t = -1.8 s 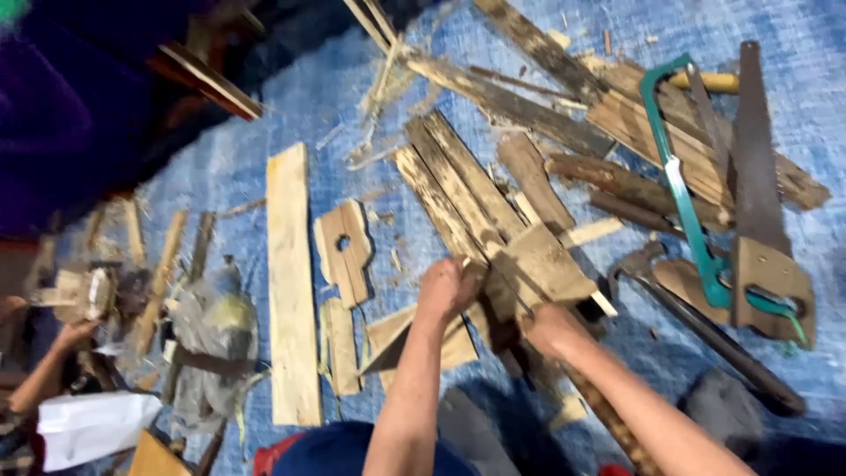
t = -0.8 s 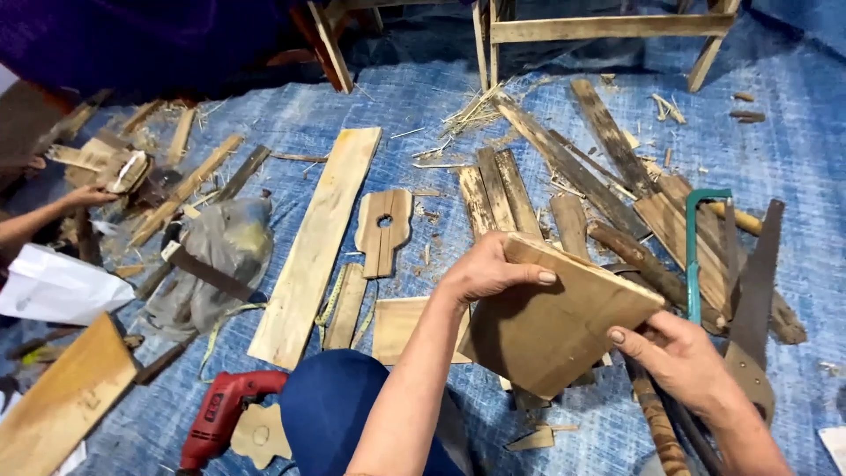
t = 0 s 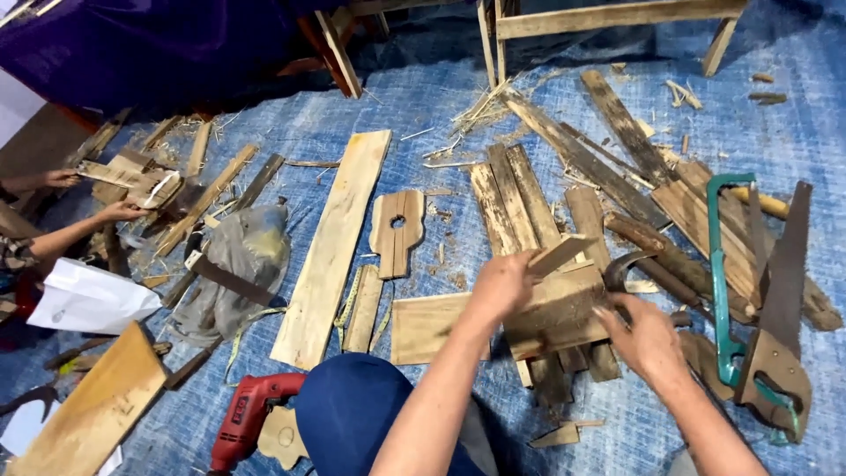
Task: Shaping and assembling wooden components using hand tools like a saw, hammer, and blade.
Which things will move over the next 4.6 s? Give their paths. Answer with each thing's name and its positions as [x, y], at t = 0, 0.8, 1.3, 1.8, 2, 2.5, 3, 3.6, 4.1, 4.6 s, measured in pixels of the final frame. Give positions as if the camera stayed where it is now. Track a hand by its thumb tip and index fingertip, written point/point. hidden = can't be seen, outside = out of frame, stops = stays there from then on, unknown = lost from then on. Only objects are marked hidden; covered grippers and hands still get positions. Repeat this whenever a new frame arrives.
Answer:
thin rectangular wooden board: [545, 264] [483, 287] [482, 291] [485, 288] [485, 292] [480, 283] [476, 289] [475, 288] [481, 289] [484, 289]
hooked machete with long wooden handle: [632, 317] [710, 331] [670, 299] [655, 290] [638, 317] [637, 293] [625, 297] [633, 275] [621, 279] [632, 294]
left hand: [534, 283]/[540, 257] [522, 280]/[514, 269] [522, 283]/[511, 277] [524, 282]/[519, 274] [523, 283]/[518, 276] [516, 272]/[515, 271] [518, 274]/[518, 270] [522, 273]/[514, 273] stops
right hand: [599, 313]/[610, 303] [605, 344]/[601, 352] [582, 335]/[582, 345] [579, 331]/[588, 320] [582, 336]/[577, 342] [568, 323]/[577, 319] [567, 321]/[568, 332] [567, 315]/[572, 313] [561, 310]/[566, 322] [577, 318]/[577, 333]

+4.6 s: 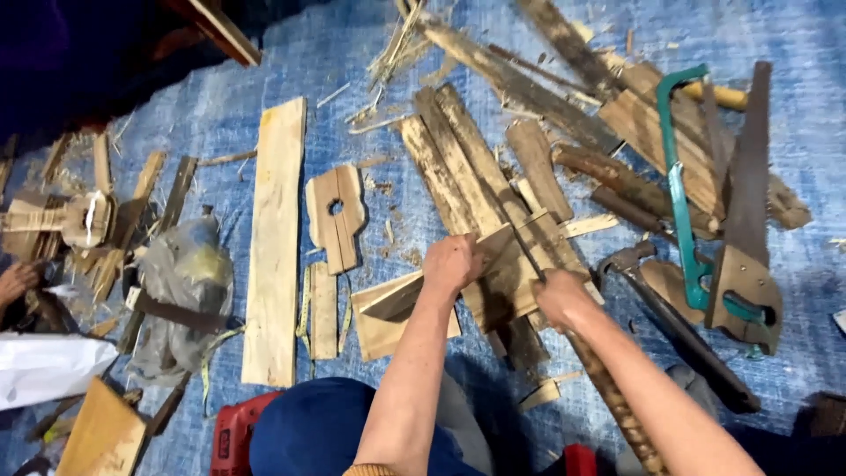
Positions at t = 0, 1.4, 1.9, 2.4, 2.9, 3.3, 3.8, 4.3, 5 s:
thin rectangular wooden board: [436, 279] [414, 278] [408, 273] [410, 275] [415, 282] [415, 281] [421, 281] [407, 266] [439, 215]
hooked machete with long wooden handle: [558, 304] [572, 344] [551, 322] [545, 307] [550, 309] [575, 343] [582, 342] [614, 267] [586, 298]
left hand: [476, 256]/[471, 252] [474, 237]/[469, 238] [469, 232]/[467, 241] [469, 231]/[469, 240] [476, 240]/[477, 223] [471, 233]/[473, 238] [474, 238]/[480, 240] [441, 231]/[450, 207] [441, 220]/[444, 198]
right hand: [538, 287]/[542, 301] [550, 319]/[549, 336] [526, 299]/[534, 293] [520, 290]/[529, 275] [523, 291]/[531, 303] [539, 320]/[546, 337] [554, 321]/[558, 331] [583, 254]/[602, 255] [601, 201]/[597, 162]

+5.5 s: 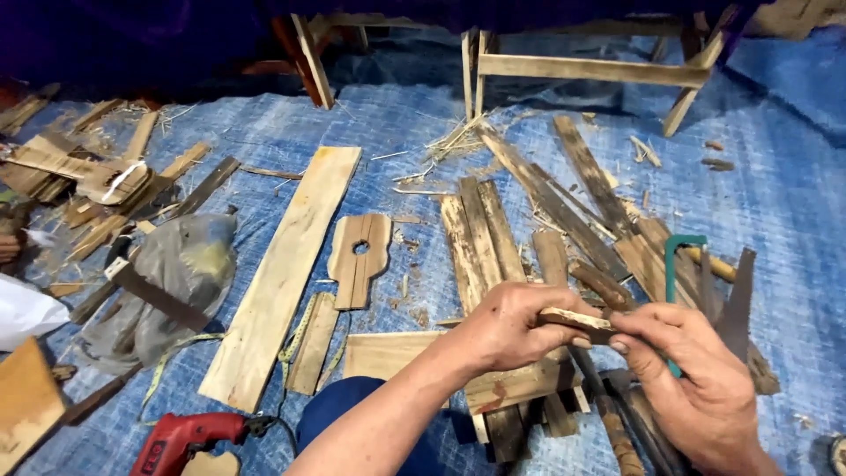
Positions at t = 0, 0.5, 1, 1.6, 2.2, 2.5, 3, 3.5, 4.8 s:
thin rectangular wooden board: [562, 324] [579, 340] [583, 344] [587, 343] [589, 346] [577, 342] [585, 299] [569, 332] [557, 402]
left hand: [574, 338]/[595, 317] [583, 351]/[605, 331] [582, 355]/[602, 337] [588, 358]/[606, 338] [589, 358]/[608, 341] [587, 355]/[612, 336] [605, 344]/[630, 327] [622, 371]/[639, 350] [586, 385]/[567, 373]
right hand: [623, 352]/[622, 320] [663, 356]/[653, 340] [674, 351]/[660, 341] [673, 357]/[674, 340] [661, 372]/[653, 341] [644, 370]/[644, 343] [698, 334]/[730, 289] [649, 345]/[635, 335] [648, 359]/[623, 358]

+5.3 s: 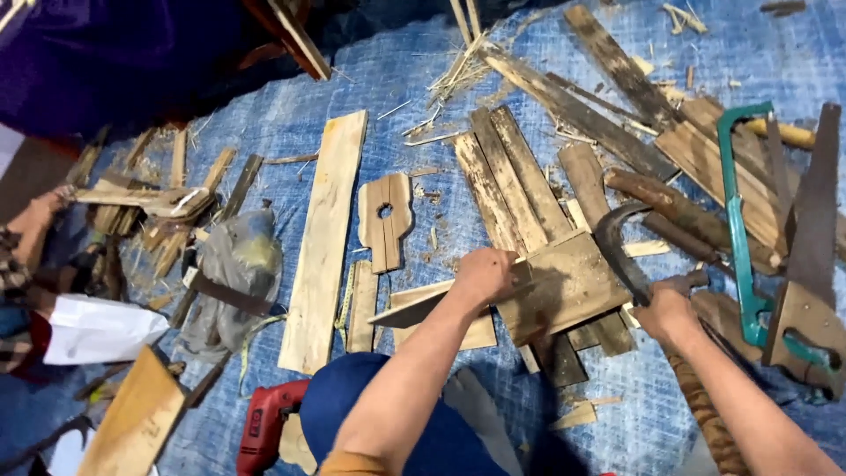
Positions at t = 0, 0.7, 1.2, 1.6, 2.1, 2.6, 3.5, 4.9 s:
thin rectangular wooden board: [447, 300] [442, 288] [441, 284] [441, 285] [443, 283] [440, 288] [443, 287] [449, 293]
hooked machete with long wooden handle: [661, 321] [599, 345] [588, 345] [590, 346] [571, 322] [560, 306] [581, 329] [576, 324]
left hand: [514, 278]/[510, 261] [507, 257]/[506, 252] [503, 258]/[502, 255] [499, 255]/[493, 261] [503, 255]/[500, 250] [502, 257]/[498, 253] [501, 248]/[502, 252] [503, 242]/[507, 255]
right hand: [638, 313]/[648, 304] [569, 327]/[571, 339] [560, 330]/[568, 326] [567, 334]/[574, 315] [552, 306]/[555, 294] [540, 296]/[545, 294] [551, 317]/[563, 321] [558, 311]/[563, 315]

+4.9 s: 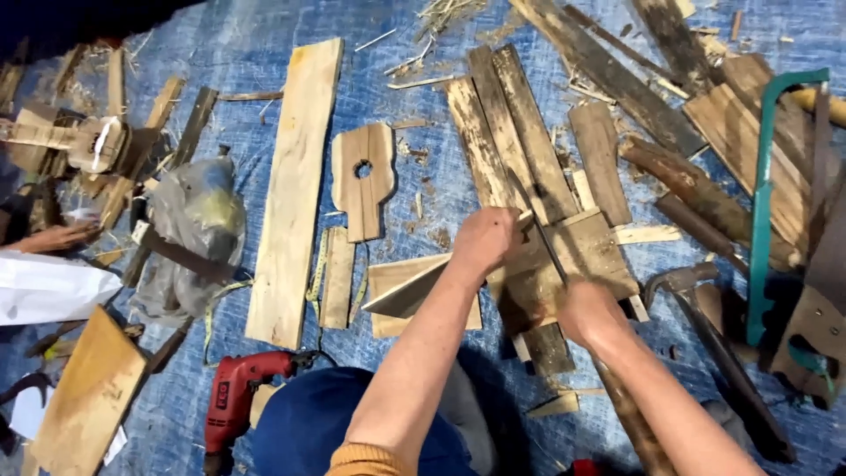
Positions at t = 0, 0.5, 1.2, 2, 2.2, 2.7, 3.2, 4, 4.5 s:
hooked machete with long wooden handle: [582, 317] [593, 339] [586, 332] [568, 286] [569, 294] [570, 281] [602, 337] [584, 314] [573, 303]
left hand: [506, 220]/[509, 233] [502, 224]/[510, 233] [506, 221]/[505, 236] [511, 231]/[516, 233] [509, 233]/[517, 229] [516, 235]/[517, 228] [510, 236]/[504, 227] [516, 233]/[517, 222] [518, 238]/[519, 223]
right hand: [562, 297]/[567, 299] [565, 321]/[575, 322] [561, 312]/[568, 303] [547, 269]/[555, 264] [546, 291]/[553, 282] [556, 273]/[554, 270] [575, 317]/[579, 318] [559, 296]/[564, 309] [553, 284]/[555, 293]

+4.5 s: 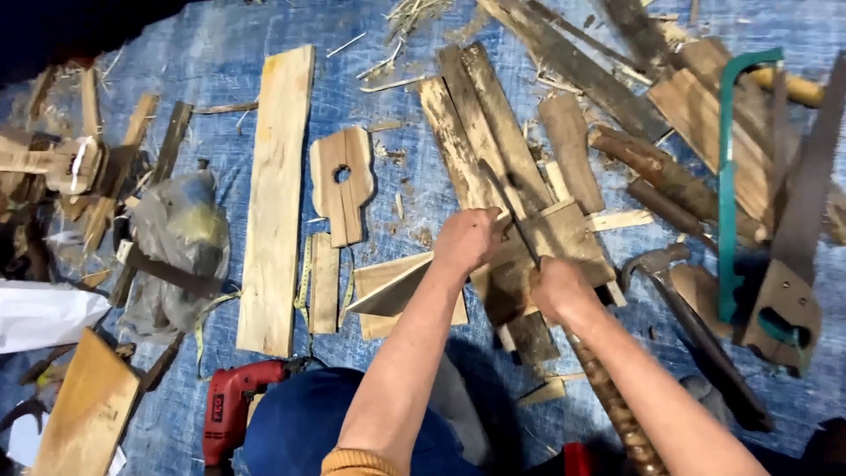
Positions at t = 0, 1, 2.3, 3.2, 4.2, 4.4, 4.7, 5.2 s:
hooked machete with long wooden handle: [555, 296] [591, 347] [587, 339] [585, 340] [585, 345] [583, 343] [586, 343] [590, 339]
left hand: [496, 236]/[496, 221] [485, 237]/[488, 237] [489, 234]/[487, 239] [481, 235]/[484, 237] [486, 234]/[490, 220] [483, 229]/[483, 240] [481, 239]/[486, 226] [477, 244]/[481, 236]
right hand: [534, 279]/[537, 287] [569, 315]/[558, 292] [566, 317]/[561, 289] [566, 316]/[560, 285] [561, 317]/[559, 288] [561, 322]/[558, 288] [562, 318]/[560, 280] [567, 321]/[563, 278]

